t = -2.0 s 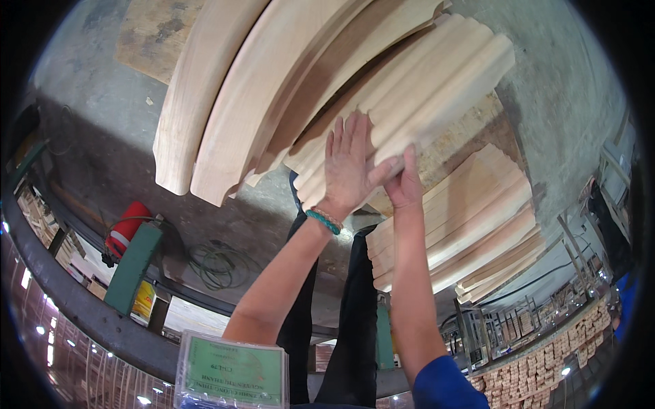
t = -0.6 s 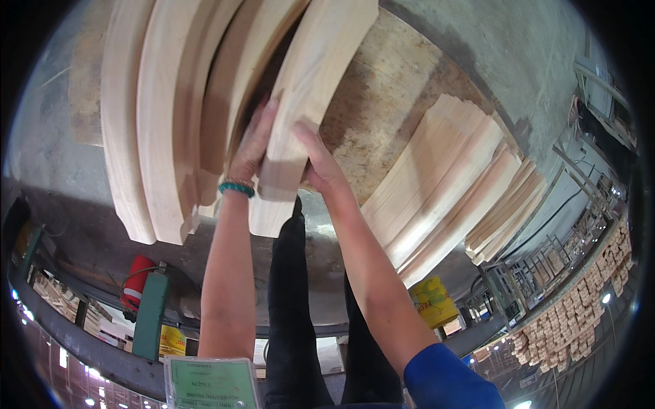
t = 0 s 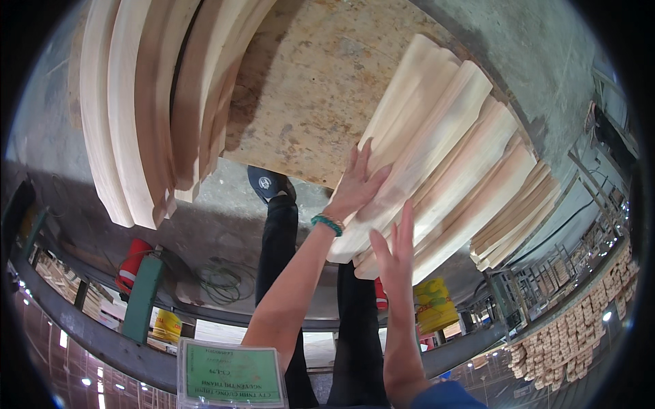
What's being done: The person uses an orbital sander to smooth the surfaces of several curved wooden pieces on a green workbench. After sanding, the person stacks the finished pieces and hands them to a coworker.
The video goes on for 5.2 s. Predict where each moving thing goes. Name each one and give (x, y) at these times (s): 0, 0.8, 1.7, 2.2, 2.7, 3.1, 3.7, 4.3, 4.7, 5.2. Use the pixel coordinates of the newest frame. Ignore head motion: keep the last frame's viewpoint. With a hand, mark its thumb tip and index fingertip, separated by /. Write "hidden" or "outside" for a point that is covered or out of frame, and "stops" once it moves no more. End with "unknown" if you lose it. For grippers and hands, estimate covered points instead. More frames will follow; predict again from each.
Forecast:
curved wooden piece: (133, 102) (133, 102) (338, 221) (346, 202) (403, 154) (402, 173) hidden hidden hidden hidden
curved wooden piece: hidden hidden (326, 239) (456, 250) (462, 239) (443, 221) (424, 220) hidden hidden hidden
pair of curved wooden pieces, one slotted: hidden hidden (210, 67) (210, 67) (210, 67) (210, 67) (255, 79) (260, 93) (283, 121) (346, 154)
curved wooden piece: hidden hidden hidden hidden hidden hidden hidden (226, 81) (226, 81) (229, 66)
left hand: (392, 166)/(368, 139) (180, 213)/(165, 205) (325, 277)/(340, 220) (351, 234)/(331, 198) (419, 177)/(400, 144) (226, 173)/(216, 184) (242, 192)/(246, 187) (262, 225)/(260, 209) (328, 257)/(278, 239) (230, 171)/(189, 157)
right hand: (377, 228)/(404, 202) (239, 181)/(249, 147) (330, 317)/(338, 265) (397, 282)/(420, 270) (414, 255)/(449, 242) (425, 247)/(452, 228) (243, 124)/(270, 105) (305, 106)/(286, 100) (317, 110)/(273, 99) (352, 160)/(322, 142)

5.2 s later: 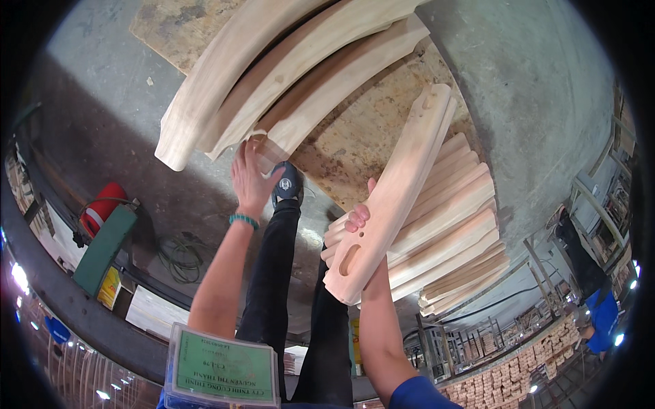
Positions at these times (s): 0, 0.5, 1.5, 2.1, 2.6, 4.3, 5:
pair of curved wooden pieces, one slotted: (394, 194) (399, 201) (403, 200) (407, 204) (451, 285) (428, 261) (437, 260)
curved wooden piece: (338, 87) (383, 137) (356, 113) (356, 124) (413, 234) (411, 220) (411, 220)
curved wooden piece: (220, 72) (220, 72) (220, 72) (220, 72) (220, 72) (220, 72) (260, 12)
left hand: (279, 165)/(250, 135) (339, 224)/(323, 192) (303, 190)/(287, 157) (319, 210)/(301, 172) (347, 311)/(341, 272) (338, 273)/(332, 258) (226, 94)/(200, 62)
right hand: (387, 198)/(369, 177) (395, 204)/(376, 185) (399, 206)/(375, 189) (412, 210)/(373, 198) (419, 310)/(408, 302) (411, 288)/(425, 280) (381, 233)/(390, 213)

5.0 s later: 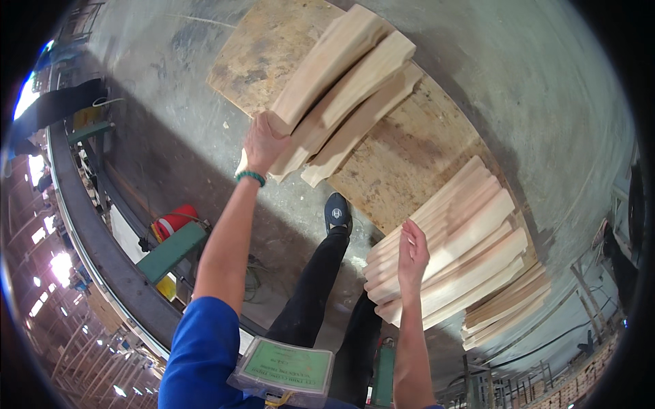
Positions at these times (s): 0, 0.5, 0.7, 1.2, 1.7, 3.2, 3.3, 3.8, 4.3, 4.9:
curved wooden piece: (305, 80) (409, 204) (408, 215) (394, 225) (418, 246) (450, 263) (450, 263) hidden hidden hidden
curved wooden piece: hidden (315, 88) (309, 84) (362, 171) (384, 196) (434, 245) (434, 245) hidden hidden hidden
curved wooden piece: hidden hidden hidden (310, 87) (310, 87) (310, 87) (310, 87) (332, 73) (204, 93) (302, 85)
curved wooden piece: (343, 102) (343, 102) (343, 102) (343, 102) (343, 102) (343, 102) (343, 102) (349, 101) (386, 155) (362, 118)
left hand: (289, 135)/(270, 113) (338, 189)/(317, 151) (302, 124)/(279, 96) (337, 204)/(323, 175) (354, 238)/(341, 207) (381, 226)/(379, 206) (342, 181)/(336, 163) (308, 113)/(296, 85) (212, 123)/(193, 112) (294, 106)/(282, 80)
right hand: (402, 237)/(410, 221) (398, 213)/(407, 201) (395, 230)/(406, 218) (390, 235)/(398, 227) (395, 261)/(409, 253) (474, 300)/(485, 294) (466, 293)/(476, 285) (327, 119)/(350, 119) (378, 176)/(391, 174) (349, 142)/(364, 140)

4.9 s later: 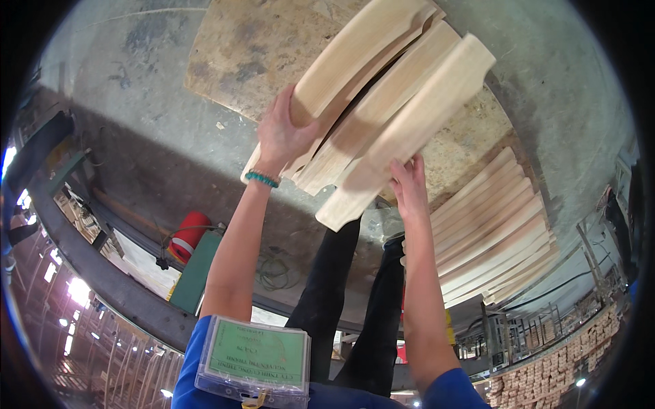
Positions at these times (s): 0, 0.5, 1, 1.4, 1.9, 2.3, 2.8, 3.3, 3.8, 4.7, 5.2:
curved wooden piece: (319, 84) (384, 139) (452, 243) (448, 242) (463, 259) (494, 261) (479, 248) (479, 248) hidden hidden hidden
curved wooden piece: (407, 131) (432, 173) (496, 302) (494, 283) (495, 274) (498, 274) (498, 274) (498, 274) hidden hidden hidden
curved wooden piece: (349, 78) (349, 78) (349, 78) (349, 78) (349, 78) (349, 78) (349, 78) (361, 68) (284, 139) (421, 173) (413, 181)
curved wooden piece: (370, 107) (370, 107) (370, 107) (370, 107) (370, 107) (370, 107) (370, 107) (383, 98) (437, 170) (447, 188) (428, 187)
left hand: (318, 120)/(293, 82) (362, 199)/(344, 152) (425, 292)/(431, 259) (435, 297)/(438, 271) (456, 306)/(463, 285) (476, 298)/(483, 284) (326, 158)/(305, 139) (333, 125)/(310, 90) (284, 187)/(260, 177) (396, 183)/(391, 182) (402, 190)/(400, 192)
right hand: (393, 159)/(403, 147) (410, 207)/(412, 192) (495, 315)/(489, 307) (493, 299)/(481, 294) (489, 284)/(493, 282) (491, 292)/(493, 284) (437, 240)/(443, 221) (338, 135)/(370, 127) (428, 204)/(424, 202) (446, 206)/(435, 204) (425, 207)/(414, 204)

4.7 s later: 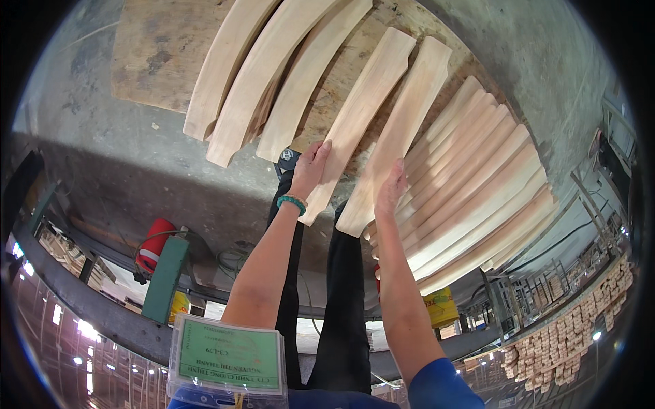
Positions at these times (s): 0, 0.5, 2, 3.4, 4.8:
curved wooden piece: (355, 121) (350, 133) (369, 101) (369, 101) hidden
curved wooden piece: (396, 135) (369, 138) (368, 125) (384, 115) hidden
bunch of curved wooden pieces: (223, 56) (223, 56) (223, 56) (258, 21) (266, 51)
bunch of curved wooden pieces: (261, 72) (261, 72) (261, 72) (261, 72) (322, 63)
left hand: (329, 140)/(328, 142) (340, 148)/(342, 152) (300, 145)/(274, 106) (249, 70)/(225, 45) (257, 89)/(253, 75)
right hand: (400, 158)/(389, 159) (372, 163)/(362, 163) (361, 136)/(373, 125) (379, 132)/(417, 116) (319, 90)/(326, 86)

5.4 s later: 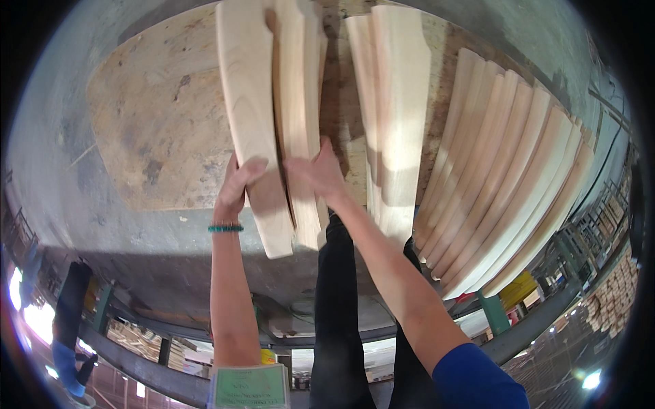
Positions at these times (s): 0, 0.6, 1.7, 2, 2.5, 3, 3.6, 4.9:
bunch of curved wooden pieces: (253, 123) (345, 178) (411, 262) (518, 374) outside outside (474, 405) (460, 393)
bunch of curved wooden pieces: (399, 118) (443, 164) (409, 210) (500, 328) outside outside outside outside
left hand: (266, 165)/(257, 144) (356, 250)/(346, 209) (376, 326)/(363, 295) (454, 352)/(446, 320) outside/(461, 390) outside (477, 404)/(474, 397) (463, 391)/(465, 379)
right hand: (286, 160)/(310, 141) (451, 231)/(446, 185) (447, 285)/(431, 229) (499, 400)/(506, 351) outside outside outside/(443, 405) (347, 408)/(344, 408)

